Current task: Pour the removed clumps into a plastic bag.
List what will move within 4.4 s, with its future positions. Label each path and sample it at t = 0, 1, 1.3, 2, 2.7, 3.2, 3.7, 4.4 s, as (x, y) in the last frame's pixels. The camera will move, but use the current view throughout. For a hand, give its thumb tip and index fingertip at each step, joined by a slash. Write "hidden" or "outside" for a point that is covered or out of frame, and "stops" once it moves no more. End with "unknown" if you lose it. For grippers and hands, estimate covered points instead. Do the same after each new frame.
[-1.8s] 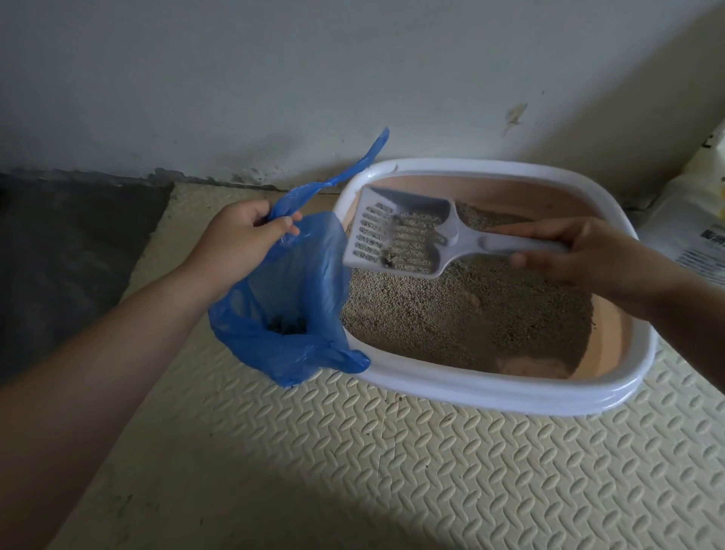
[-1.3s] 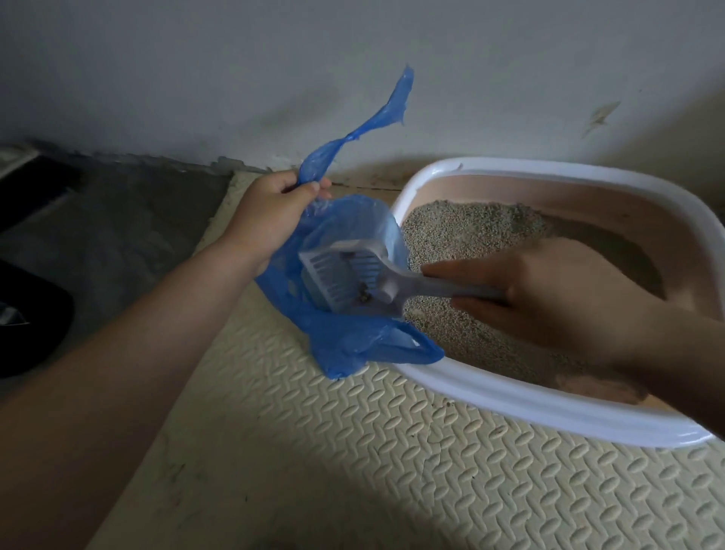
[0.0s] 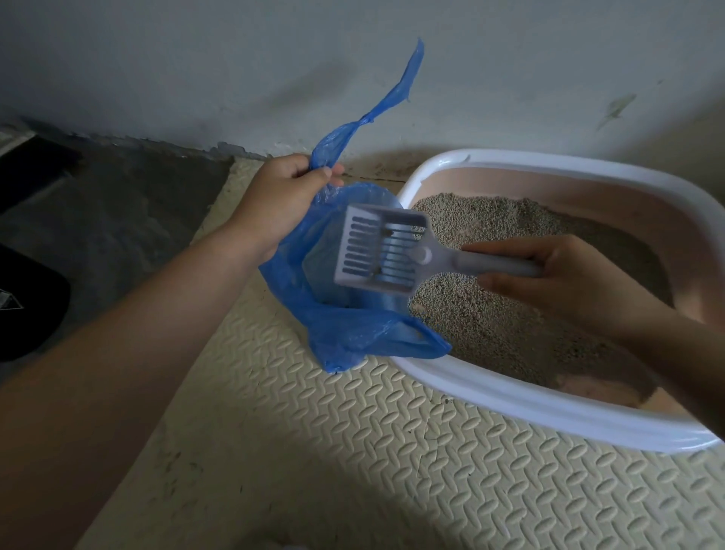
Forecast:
blue plastic bag: (338, 284) (344, 281) (345, 280) (342, 284) (359, 294) (375, 325) (386, 338) (377, 342)
gray slotted litter scoop: (413, 253) (385, 275) (382, 268) (438, 268) (529, 295) (597, 326) (621, 349) (609, 353)
left hand: (329, 166)/(345, 169) (332, 169)/(348, 170) (333, 170)/(351, 171) (337, 176)/(354, 179) (369, 220)/(377, 231) (438, 271)/(443, 278) (457, 302)/(461, 312) (451, 288)/(451, 295)
right hand: (475, 281)/(459, 244) (479, 297)/(421, 267) (482, 304)/(427, 271) (529, 276)/(501, 289) (608, 306)/(602, 321) (696, 327)/(692, 330) outside (706, 346)/outside

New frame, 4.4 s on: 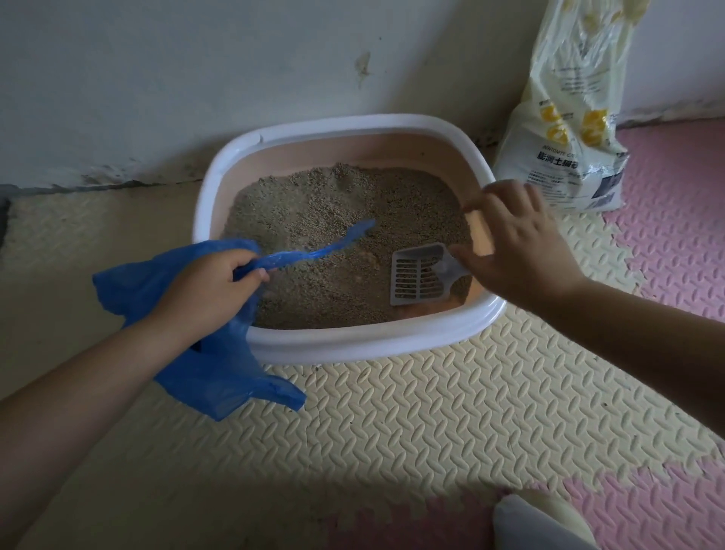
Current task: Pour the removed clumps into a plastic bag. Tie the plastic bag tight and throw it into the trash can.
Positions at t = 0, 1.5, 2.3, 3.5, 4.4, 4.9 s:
blue plastic bag: (204, 346) (38, 314) (18, 250) (132, 214) (133, 207) (153, 278)
left hand: (264, 269)/(269, 275) outside outside (216, 233)/(121, 181) (172, 217)/(169, 212) (189, 252)/(179, 246)
right hand: (451, 248)/(470, 212) (104, 176)/(18, 169) outside (114, 90)/(80, 81) (195, 193)/(96, 168) (209, 216)/(181, 195)

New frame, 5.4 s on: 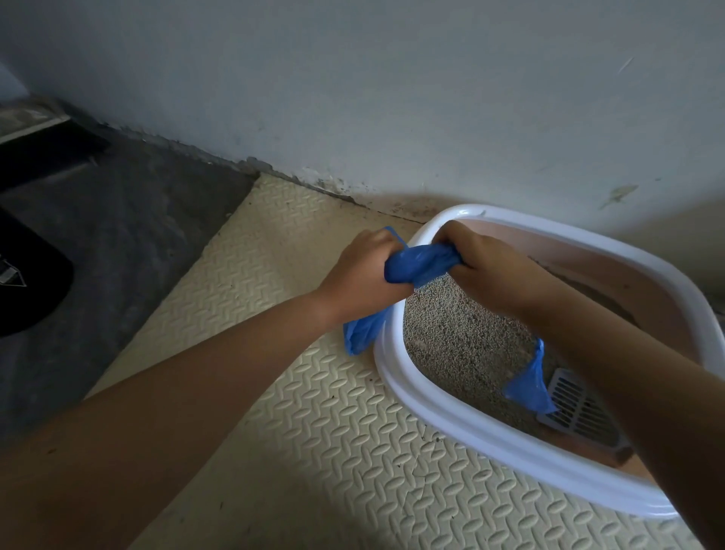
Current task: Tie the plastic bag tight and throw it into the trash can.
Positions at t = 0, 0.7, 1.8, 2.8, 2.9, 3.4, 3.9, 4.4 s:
blue plastic bag: (379, 301) (378, 316) (380, 322) (381, 318) (383, 314) (382, 315) (390, 301) (365, 323)
left hand: (409, 286)/(396, 282) (408, 282)/(400, 259) (426, 290)/(411, 258) (422, 277)/(404, 243) (425, 266)/(406, 245) (410, 258)/(404, 263) (411, 259)/(410, 247) (358, 258)/(360, 266)
right hand: (451, 258)/(433, 250) (435, 265)/(441, 262) (440, 257)/(422, 261) (432, 250)/(418, 257) (426, 251)/(418, 259) (422, 268)/(414, 244) (426, 237)/(437, 267) (379, 251)/(362, 237)

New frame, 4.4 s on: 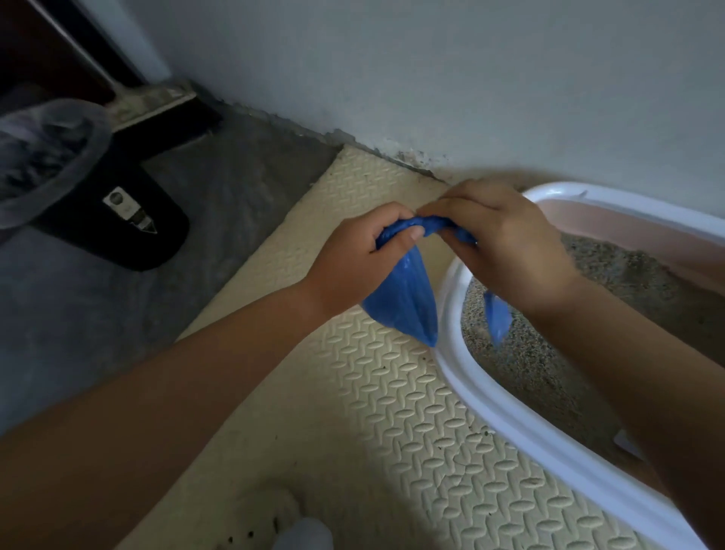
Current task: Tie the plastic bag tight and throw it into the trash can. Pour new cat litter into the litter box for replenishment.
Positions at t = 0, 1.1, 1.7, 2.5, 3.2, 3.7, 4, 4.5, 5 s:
blue plastic bag: (403, 289) (191, 222) (2, 171) outside (36, 167) (57, 168) (57, 168) hidden hidden
left hand: (415, 228)/(417, 236) (180, 154)/(169, 149) outside outside (10, 212)/outside (38, 160)/outside (143, 138)/(151, 83) (612, 268)/(585, 173) outside
right hand: (439, 223)/(423, 206) (178, 203)/(179, 154) (21, 134)/(3, 121) outside (51, 170)/(66, 169) (75, 120)/(77, 129) (177, 87)/(183, 75) (690, 229)/outside outside

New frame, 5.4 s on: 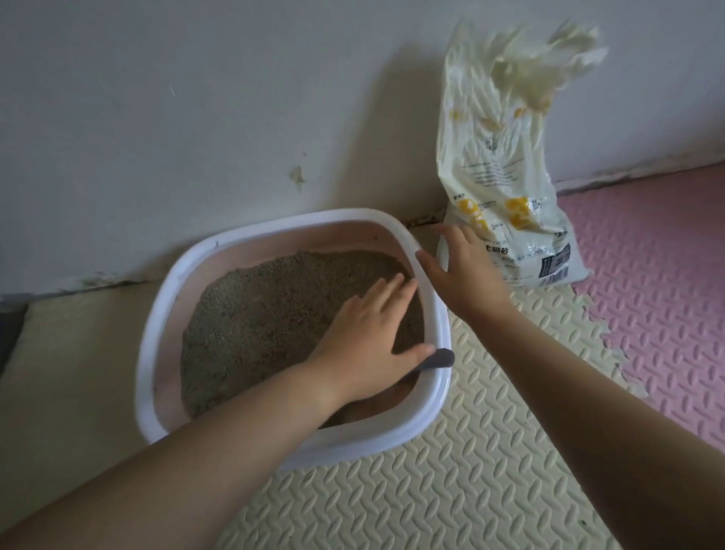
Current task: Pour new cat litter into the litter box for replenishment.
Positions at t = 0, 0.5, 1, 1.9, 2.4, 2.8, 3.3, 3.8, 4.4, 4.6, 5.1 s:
gray slotted litter scoop: (428, 359) (428, 359) (377, 358) (263, 383) (194, 353) (206, 334) (212, 337) stops
white and yellow cat litter bag: (504, 176) (504, 176) (504, 176) (504, 176) (504, 176) (504, 176) (504, 176) (504, 176) (489, 169) (490, 169) (532, 189)
left hand: (433, 339)/(415, 270) (422, 379)/(424, 320) (422, 385)/(427, 375) (175, 396)/(193, 391) (101, 348)/(101, 328) (112, 343)/(114, 319) (153, 328)/(144, 291) (412, 226)/(399, 166) (485, 203)/(456, 163) (479, 200)/(454, 166) (503, 219)/(492, 182)
right hand: (420, 250)/(433, 228) (420, 291)/(427, 263) (428, 300)/(435, 270) (236, 395)/(232, 378) (155, 338)/(155, 315) (294, 299)/(301, 279) (353, 275)/(358, 248) (462, 233)/(481, 197) (516, 204)/(547, 173) (521, 208)/(539, 180) (567, 240)/(556, 226)

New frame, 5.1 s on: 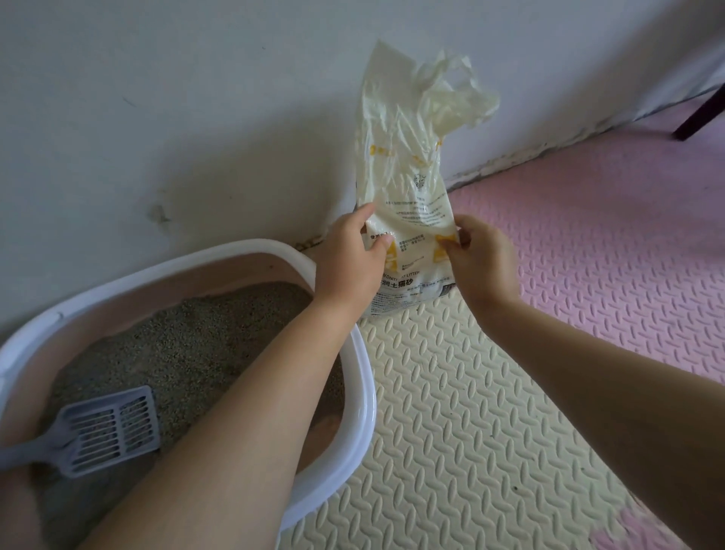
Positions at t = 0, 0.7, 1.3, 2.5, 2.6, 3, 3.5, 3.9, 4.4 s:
white and yellow cat litter bag: (408, 198) (499, 346) (501, 366) (516, 374) (518, 374) (511, 369) (522, 379) (547, 366) (568, 397)
left hand: (388, 232)/(371, 198) (483, 380)/(463, 327) (477, 335)/(431, 280) (444, 300)/(435, 336) (444, 298)/(437, 335) (440, 299)/(433, 337) (428, 286)/(418, 325) (430, 252)/(432, 272) (433, 245)/(431, 221)
right hand: (445, 241)/(434, 230) (549, 370)/(538, 363) (537, 369)/(538, 374) (545, 171)/(511, 178) (554, 188)/(512, 185) (501, 229)/(519, 180) (502, 227)/(543, 185) (587, 246)/(648, 215) (598, 267)/(689, 201)

